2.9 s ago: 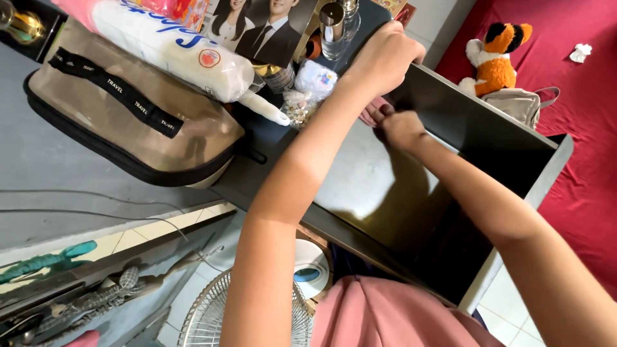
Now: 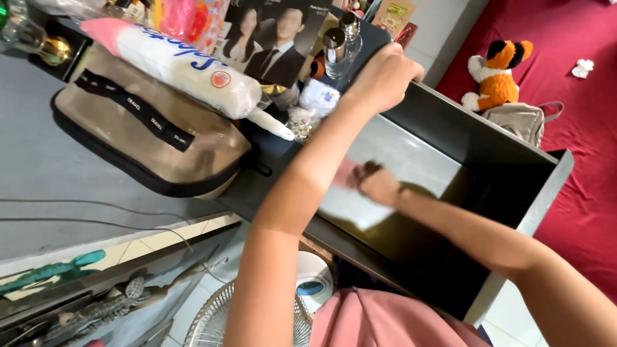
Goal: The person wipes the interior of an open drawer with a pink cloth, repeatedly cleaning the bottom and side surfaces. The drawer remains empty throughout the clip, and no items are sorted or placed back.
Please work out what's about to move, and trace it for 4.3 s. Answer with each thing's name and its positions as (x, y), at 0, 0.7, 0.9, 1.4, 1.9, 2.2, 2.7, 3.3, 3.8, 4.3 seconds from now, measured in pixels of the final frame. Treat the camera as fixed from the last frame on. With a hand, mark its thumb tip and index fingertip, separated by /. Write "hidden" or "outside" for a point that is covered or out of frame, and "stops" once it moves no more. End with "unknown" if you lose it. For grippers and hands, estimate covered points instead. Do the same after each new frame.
pink cloth: (347, 174) hidden hidden hidden (376, 125) (348, 175) (409, 139) (382, 187) (409, 167) (362, 218)
left hand: (400, 77)/(415, 78) (400, 78)/(415, 80) (400, 78)/(414, 79) (399, 79)/(413, 79) (400, 75)/(415, 77) (398, 75)/(413, 77) (402, 72)/(416, 73) (397, 73)/(412, 74) (399, 70)/(413, 69) (399, 66)/(408, 64)
right hand: (364, 178)/(360, 172) (344, 169)/(346, 165) (354, 148)/(357, 147) (317, 201)/(322, 201) (380, 146)/(373, 124) (365, 193)/(362, 192) (415, 160)/(409, 153) (415, 196)/(397, 201) (420, 173)/(407, 162) (374, 236)/(361, 226)

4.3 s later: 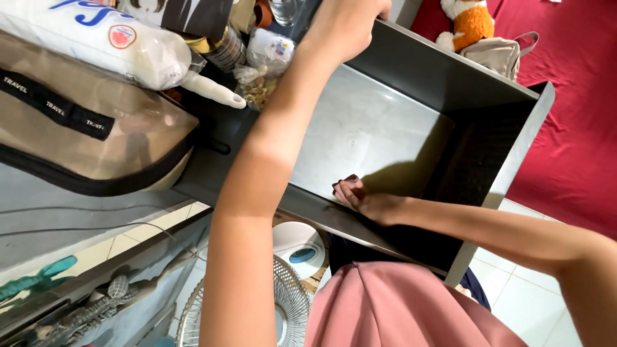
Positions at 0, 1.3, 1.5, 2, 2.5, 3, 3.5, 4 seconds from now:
pink cloth: (349, 191) (355, 84) hidden hidden hidden (410, 117) hidden hidden
left hand: (370, 18)/(381, 15) (373, 20)/(386, 25) (370, 23)/(384, 25) (373, 30)/(389, 31) (367, 34)/(386, 35) (367, 24)/(384, 26) (364, 17)/(382, 18) (369, 15)/(382, 14)
right hand: (363, 208)/(350, 200) (353, 103)/(353, 88) (327, 138)/(328, 132) (338, 111)/(342, 108) (340, 99)/(349, 93) (418, 122)/(414, 117) (429, 161)/(419, 150) (469, 122)/(473, 123)

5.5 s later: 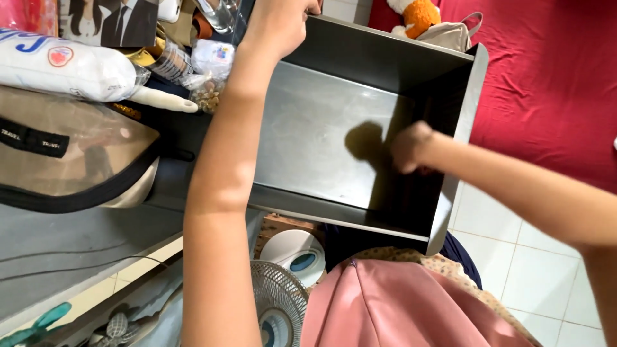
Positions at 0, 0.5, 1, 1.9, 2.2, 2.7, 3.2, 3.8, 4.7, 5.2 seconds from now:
pink cloth: hidden hidden hidden (370, 170) (336, 89) (318, 139) (301, 183) (353, 196) (300, 101) (356, 100)
left hand: (307, 15)/(316, 11) (307, 15)/(317, 11) (305, 17)/(315, 13) (306, 18)/(319, 14) (310, 28)/(322, 25) (305, 28)/(317, 25) (310, 24)/(319, 21) (305, 29)/(320, 24) (311, 31)/(328, 28) (307, 27)/(322, 26)
right hand: (408, 159)/(417, 161) (414, 141)/(420, 139) (407, 215)/(411, 213) (383, 171)/(385, 177) (353, 109)/(343, 85) (272, 159)/(270, 155) (333, 188)/(338, 190) (358, 190)/(355, 207) (299, 115)/(295, 104) (355, 117)/(353, 96)

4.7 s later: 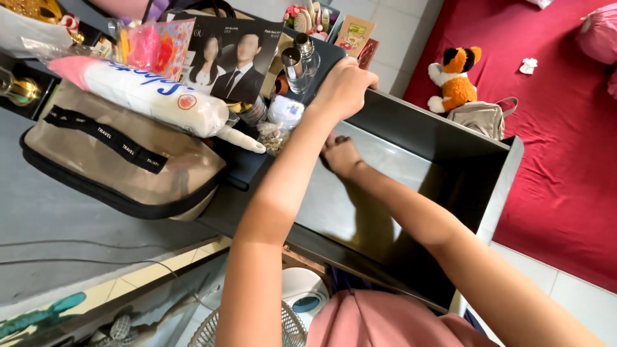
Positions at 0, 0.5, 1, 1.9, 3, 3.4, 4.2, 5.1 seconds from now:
pink cloth: (331, 142) (381, 147) (429, 164) (383, 196) (356, 178) (375, 175) (506, 132) (482, 216)
left hand: (358, 88)/(372, 88) (354, 85)/(367, 86) (354, 80)/(366, 80) (356, 83)/(367, 82) (352, 89)/(363, 87) (354, 85)/(365, 82) (357, 73)/(369, 72) (357, 66)/(367, 67)
right hand: (328, 154)/(326, 144) (378, 163)/(379, 143) (419, 180)/(421, 163) (381, 203)/(390, 207) (357, 189)/(360, 182) (377, 202)/(370, 190) (514, 159)/(513, 147) (491, 242)/(487, 217)

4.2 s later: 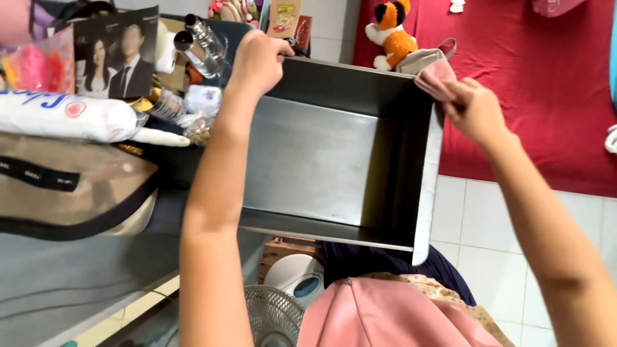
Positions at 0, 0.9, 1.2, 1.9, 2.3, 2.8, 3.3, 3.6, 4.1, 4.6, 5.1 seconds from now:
pink cloth: (437, 79) (429, 166) (437, 85) (359, 65) (284, 46) (321, 55) (424, 72) (423, 104) (356, 152) (263, 206) (260, 213)
left hand: (278, 55)/(289, 51) (279, 48)/(289, 46) (280, 51)/(289, 52) (252, 42)/(274, 6) (245, 37)/outside (275, 46)/(286, 41) (283, 51)/(288, 49) (287, 47)/(293, 33) (328, 147)/(304, 101) (248, 203)/(273, 191) (249, 207)/(248, 192)
right hand: (450, 104)/(446, 93) (442, 189)/(433, 165) (444, 116)/(437, 91) (358, 86)/(351, 65) (285, 66)/(276, 47) (324, 75)/(319, 57) (434, 91)/(426, 74) (439, 91)/(437, 97) (371, 156)/(366, 128) (383, 210)/(372, 181) (429, 202)/(423, 151)

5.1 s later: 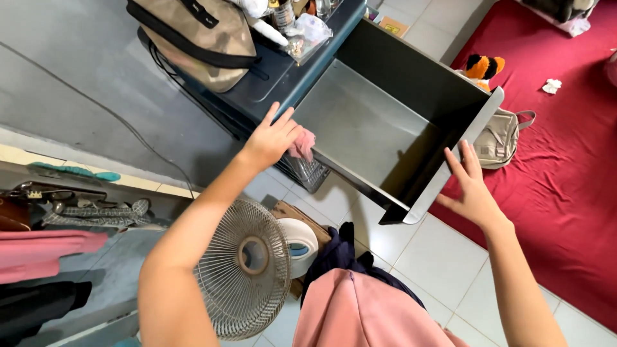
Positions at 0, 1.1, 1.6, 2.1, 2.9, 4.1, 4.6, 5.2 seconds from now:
pink cloth: (302, 144) (402, 210) (405, 189) (401, 141) (369, 101) (276, 130) (277, 120) (312, 152)
left hand: (297, 134)/(301, 125) (403, 210)/(396, 201) (412, 178)/(402, 180) (395, 136)/(398, 120) (296, 99)/(299, 94) (353, 166)/(333, 168) (350, 167)/(330, 167) (346, 168)/(330, 168)
right hand: (437, 199)/(446, 149) (430, 194)/(446, 149) (427, 197)/(445, 153) (429, 149)/(423, 127) (368, 103)/(368, 99) (285, 131)/(277, 128) (281, 124)/(282, 124) (322, 150)/(311, 154)

